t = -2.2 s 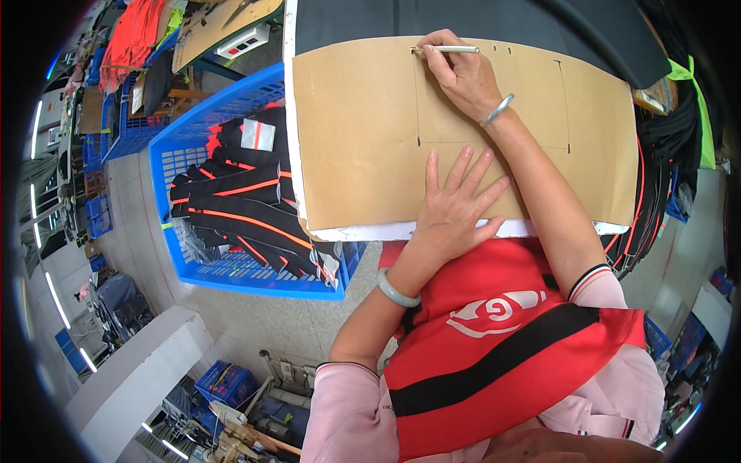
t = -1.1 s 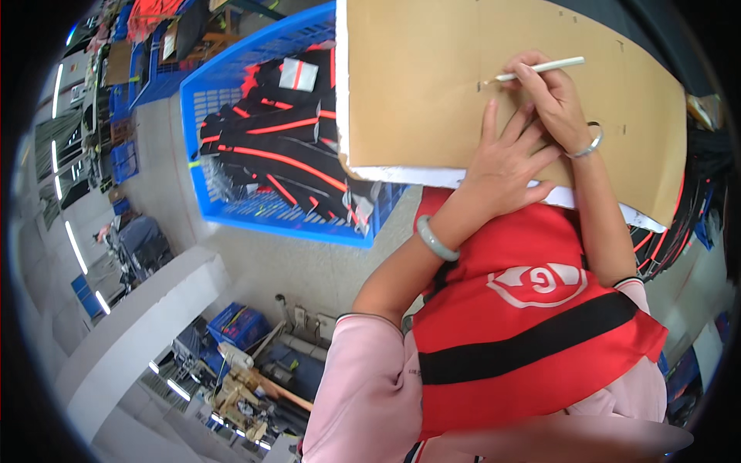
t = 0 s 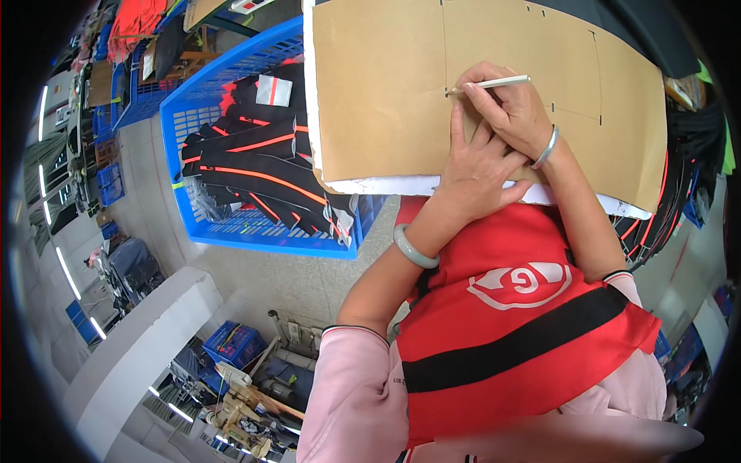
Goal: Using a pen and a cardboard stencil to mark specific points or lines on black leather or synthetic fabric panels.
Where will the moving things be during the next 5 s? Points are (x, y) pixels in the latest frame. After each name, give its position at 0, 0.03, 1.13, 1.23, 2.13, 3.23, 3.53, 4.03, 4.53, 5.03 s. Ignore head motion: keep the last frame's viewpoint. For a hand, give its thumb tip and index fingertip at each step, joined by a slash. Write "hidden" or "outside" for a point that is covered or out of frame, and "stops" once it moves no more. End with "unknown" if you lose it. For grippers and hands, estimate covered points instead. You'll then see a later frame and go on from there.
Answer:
white marking pencil: (490, 84) (489, 85) (608, 141) (602, 152) (521, 170) (510, 147) (519, 135) (641, 46) hidden hidden
brown cardboard stencil: (504, 90) (504, 90) (504, 90) (504, 90) (522, 14) (488, 1) (489, 4) outside (510, 1) (480, 98)
black leather panel: (619, 19) (619, 19) (619, 19) (619, 19) (619, 19) (571, 109) (567, 104) (522, 93) hidden outside
left hand: (527, 182)/(527, 148) (527, 182)/(526, 148) (514, 185)/(527, 145) (513, 195)/(527, 152) (505, 79)/(532, 38) (478, 56)/(494, 23) (468, 51)/(490, 17) (431, 33)/outside (376, 70)/(389, 5) (444, 184)/(461, 146)
right hand: (467, 82)/(464, 84) (466, 84)/(464, 85) (600, 132)/(586, 138) (593, 146)/(579, 151) (529, 182)/(526, 162) (514, 151)/(520, 146) (510, 145)/(530, 143) (555, 62)/(551, 44) (593, 5)/(580, 3) unknown

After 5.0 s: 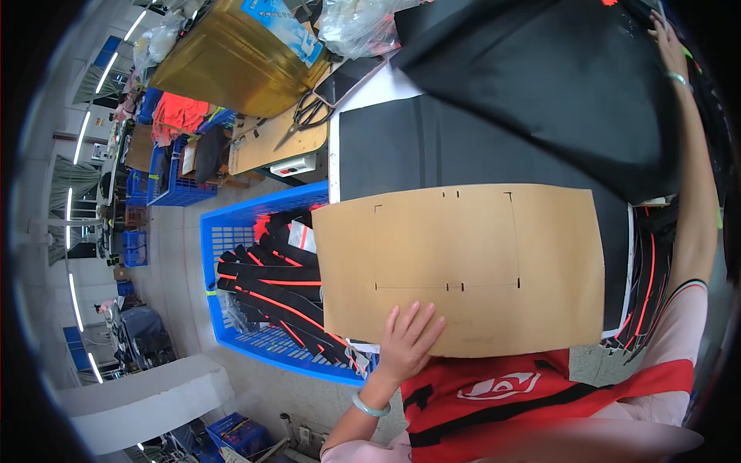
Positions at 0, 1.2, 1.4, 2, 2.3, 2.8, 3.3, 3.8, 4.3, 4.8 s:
white marking pencil: hidden hidden hidden (537, 311) (540, 312) (540, 313) (527, 320) (522, 319) (525, 319) (614, 305)
brown cardboard stencil: (461, 272) (479, 264) (479, 267) (478, 270) (481, 270) (489, 263) stops
black leather panel: (550, 81) hidden hidden hidden hidden hidden (573, 174) stops
left hand: (432, 343)/(443, 319) (479, 342)/(492, 315) (488, 342)/(494, 306) (486, 337)/(493, 303) (484, 333)/(495, 305) (485, 331)/(496, 305) (476, 333)/(488, 305) stops

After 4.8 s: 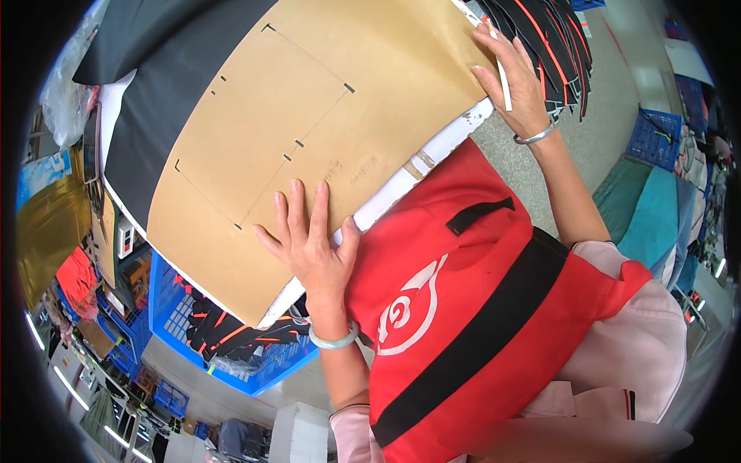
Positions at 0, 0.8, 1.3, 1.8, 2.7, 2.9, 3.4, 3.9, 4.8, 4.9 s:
white marking pencil: (498, 64) (508, 65) (374, 69) (342, 107) (324, 121) (325, 132) (402, 27) (395, 41) outside outside
left hand: (343, 220)/(322, 185) (352, 216)/(331, 182) (353, 216)/(334, 181) (356, 215)/(336, 181) (359, 213)/(336, 177) unknown
right hand: (474, 70)/(476, 35) (492, 58)/(482, 38) (348, 80)/(324, 80) (311, 128)/(316, 129) (295, 140)/(300, 138) (297, 149)/(301, 143) (372, 36)/(369, 45) (364, 54)/(369, 62) (300, 9)/(298, 17) (292, 4)/(291, 18)

